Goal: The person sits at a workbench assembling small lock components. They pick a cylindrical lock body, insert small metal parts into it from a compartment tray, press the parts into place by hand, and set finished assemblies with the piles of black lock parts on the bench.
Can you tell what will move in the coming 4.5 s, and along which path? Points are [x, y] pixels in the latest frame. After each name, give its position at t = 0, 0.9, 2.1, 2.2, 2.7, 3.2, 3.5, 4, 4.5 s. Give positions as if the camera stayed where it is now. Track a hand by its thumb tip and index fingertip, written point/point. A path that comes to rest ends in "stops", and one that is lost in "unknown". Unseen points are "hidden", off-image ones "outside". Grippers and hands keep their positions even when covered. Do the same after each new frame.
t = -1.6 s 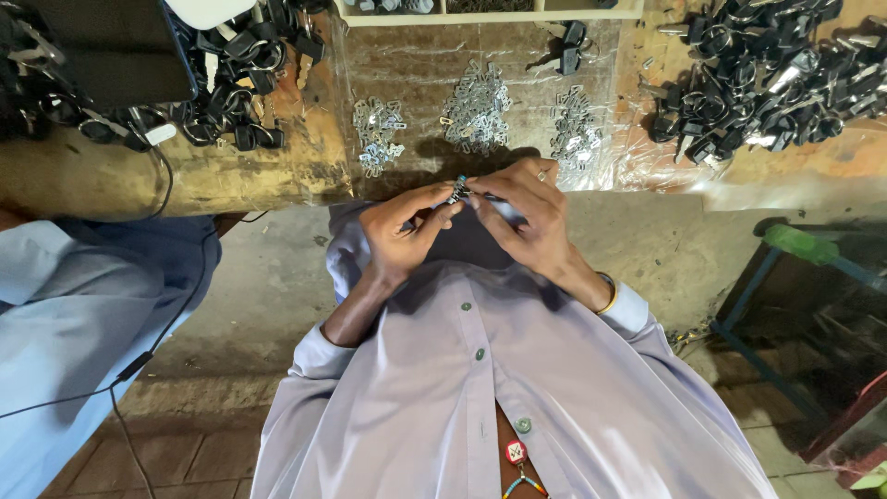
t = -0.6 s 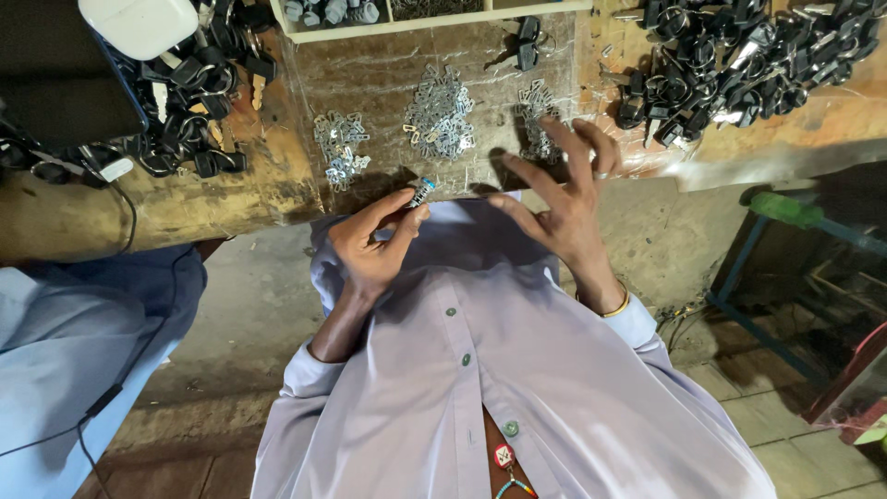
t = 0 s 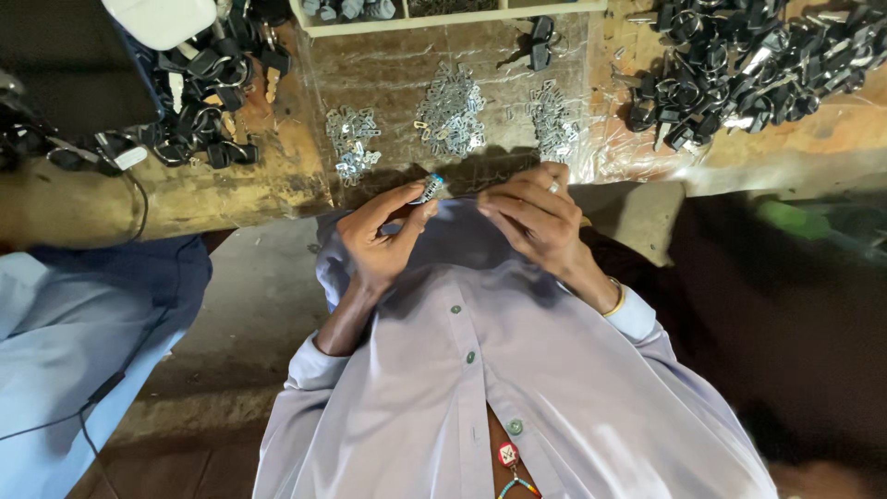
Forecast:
blue-capped lock cylinder: [430, 189] [442, 194] [433, 189] [434, 189] [401, 192] [389, 189] [416, 189] [436, 208] [430, 206]
black-headed keys on a ring: [539, 44] [539, 44] [539, 44] [539, 44] [539, 44] [539, 44] [539, 44] [539, 44] [557, 53]
left hand: [427, 205]/[416, 185] [438, 210]/[428, 194] [428, 206]/[420, 187] [430, 206]/[421, 188] [401, 205]/[389, 192] [389, 206]/[376, 192] [414, 205]/[402, 189] [428, 220]/[425, 208] [432, 211]/[418, 195]
right hand: [481, 207]/[486, 202] [469, 189]/[473, 173] [453, 200]/[456, 190] [451, 198]/[457, 186] [428, 202]/[414, 180] [439, 216]/[432, 205] [439, 204]/[429, 192] [438, 229]/[442, 198] [541, 85]/[562, 62]

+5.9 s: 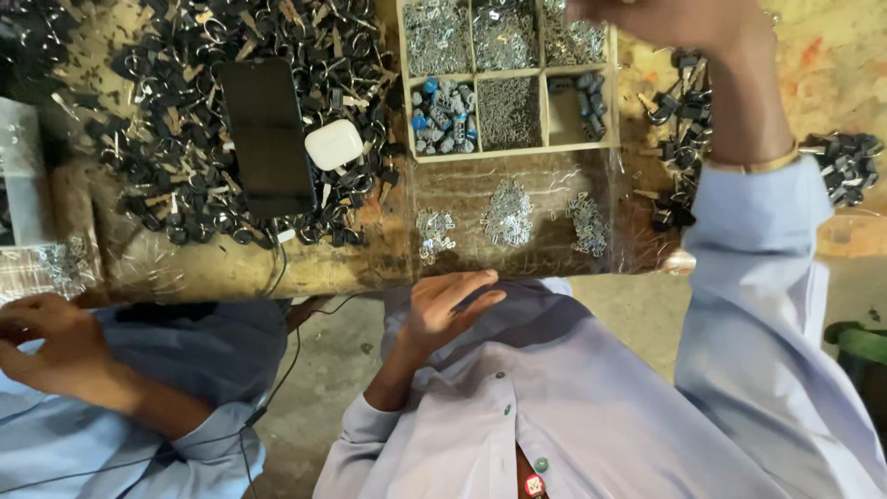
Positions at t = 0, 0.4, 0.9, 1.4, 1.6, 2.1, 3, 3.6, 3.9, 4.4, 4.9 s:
blue-capped lock cylinder: [560, 85] [560, 85] [560, 85] [531, 87] [518, 88] [483, 91] [490, 100] [490, 92] [490, 91] [484, 104] [485, 106]
black-headed keys on a ring: hidden hidden [717, 178] [590, 164] [593, 167] hidden hidden hidden hidden hidden hidden
left hand: [501, 296]/[490, 275] [465, 215]/[457, 193] [537, 115]/[541, 96] [548, 88]/[556, 82] [568, 88]/[581, 61] [490, 103]/[486, 75] [491, 110]/[484, 89] [488, 107]/[482, 86] [488, 108]/[482, 85] [489, 113]/[483, 94] [490, 113]/[484, 94]
right hand: [581, 50]/[577, 31] [673, 166]/[683, 140] [682, 166]/[700, 168] [577, 180]/[584, 159] [572, 172]/[580, 156] [488, 119]/[495, 102] [500, 90]/[487, 82] [501, 107]/[505, 91] [513, 82]/[514, 74] [498, 100]/[491, 90] [496, 104]/[482, 94]

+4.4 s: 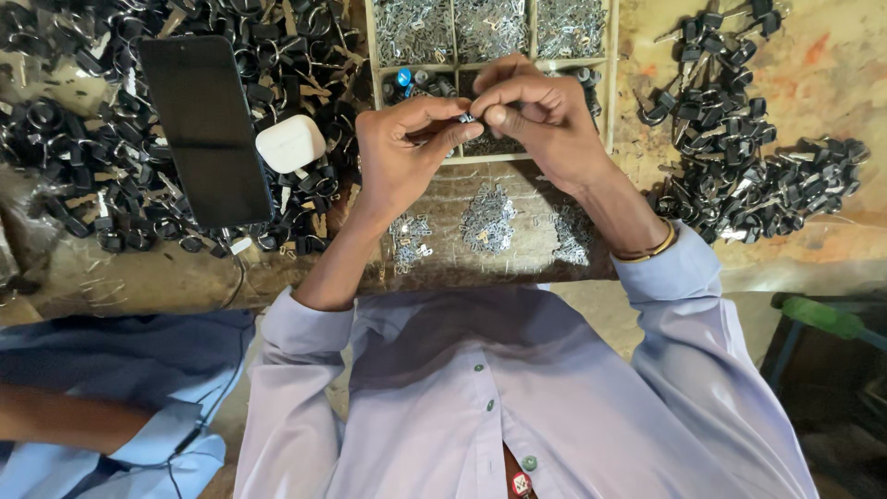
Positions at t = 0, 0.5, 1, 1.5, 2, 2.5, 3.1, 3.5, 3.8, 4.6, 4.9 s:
right hand: [483, 116]/[476, 107] [480, 118]/[466, 109] [505, 105]/[504, 98] [512, 90]/[517, 84] [485, 123]/[479, 112] [484, 124]/[478, 111] [484, 116]/[479, 107] [484, 116]/[475, 104] [499, 112]/[496, 100] [492, 116]/[491, 108] [497, 121]/[497, 111]

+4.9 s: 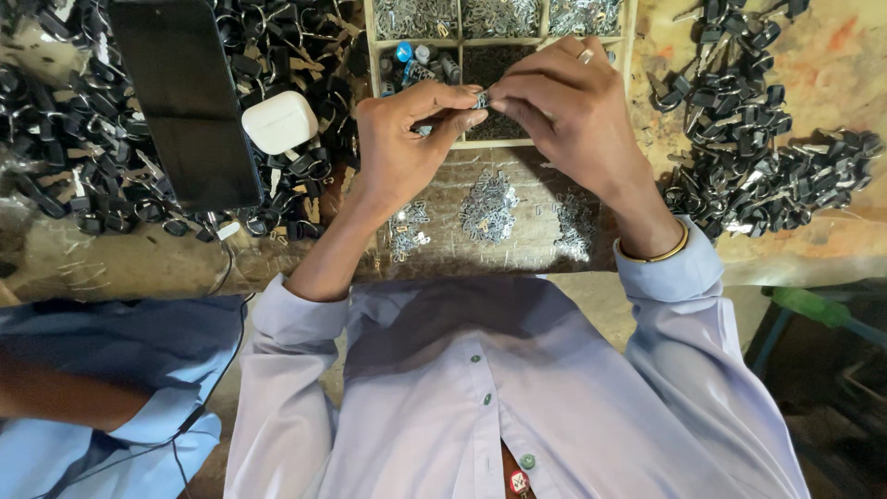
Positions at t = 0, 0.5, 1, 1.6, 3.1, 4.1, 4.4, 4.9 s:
blue-capped lock cylinder: [480, 100] [478, 98] [482, 99] [481, 95] [457, 281] [464, 275] [427, 279] [434, 275]
left hand: [477, 113]/[471, 96] [475, 112]/[470, 96] [474, 111]/[467, 99] [473, 107]/[462, 95] [455, 291]/[446, 274] [457, 289]/[451, 275] [424, 291]/[415, 278] [429, 288]/[419, 274]
right hand: [503, 103]/[504, 93] [504, 104]/[501, 95] [499, 90]/[490, 80] [585, 129]/[588, 116] [496, 293]/[512, 260] [473, 282]/[475, 269] [448, 286]/[441, 261] [470, 292]/[470, 287]

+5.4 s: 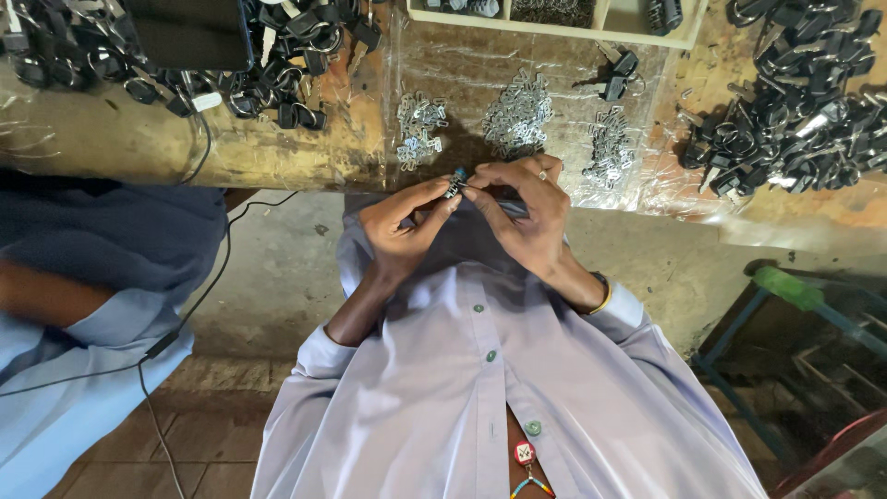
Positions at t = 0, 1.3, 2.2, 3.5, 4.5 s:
blue-capped lock cylinder: [456, 184] [458, 189] [426, 182] [478, 206] [472, 189]
left hand: [451, 199]/[441, 181] [457, 203]/[450, 183] [425, 198]/[415, 180] [467, 219]/[466, 200] [458, 203]/[456, 184]
right hand: [471, 193]/[482, 174] [486, 206]/[490, 195] [459, 211]/[459, 192] [538, 217]/[560, 182] [478, 205]/[488, 187]

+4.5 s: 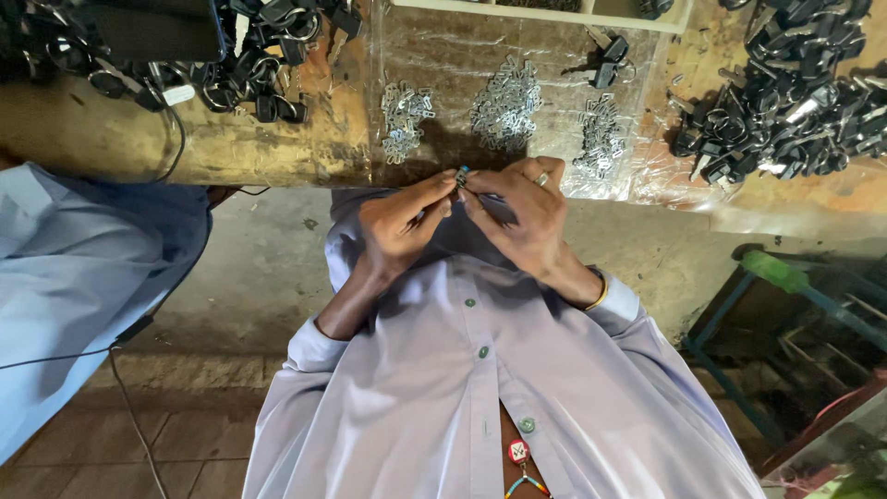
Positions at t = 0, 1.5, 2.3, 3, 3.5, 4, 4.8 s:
blue-capped lock cylinder: [460, 180] [467, 177] [476, 188] [448, 183] [545, 188] hidden hidden
black-headed keys on a ring: [607, 62] [607, 62] [625, 66] [522, 175] [580, 160] hidden hidden
left hand: [446, 195]/[444, 175] [451, 194]/[451, 177] [468, 195]/[472, 175] [439, 182]/[445, 170] [480, 207]/[466, 176] [478, 202]/[473, 174] outside
right hand: [467, 196]/[476, 178] [472, 192]/[488, 175] [604, 92]/[630, 72] [500, 183]/[503, 166] [573, 160]/[555, 143] outside [736, 103]/[748, 107]

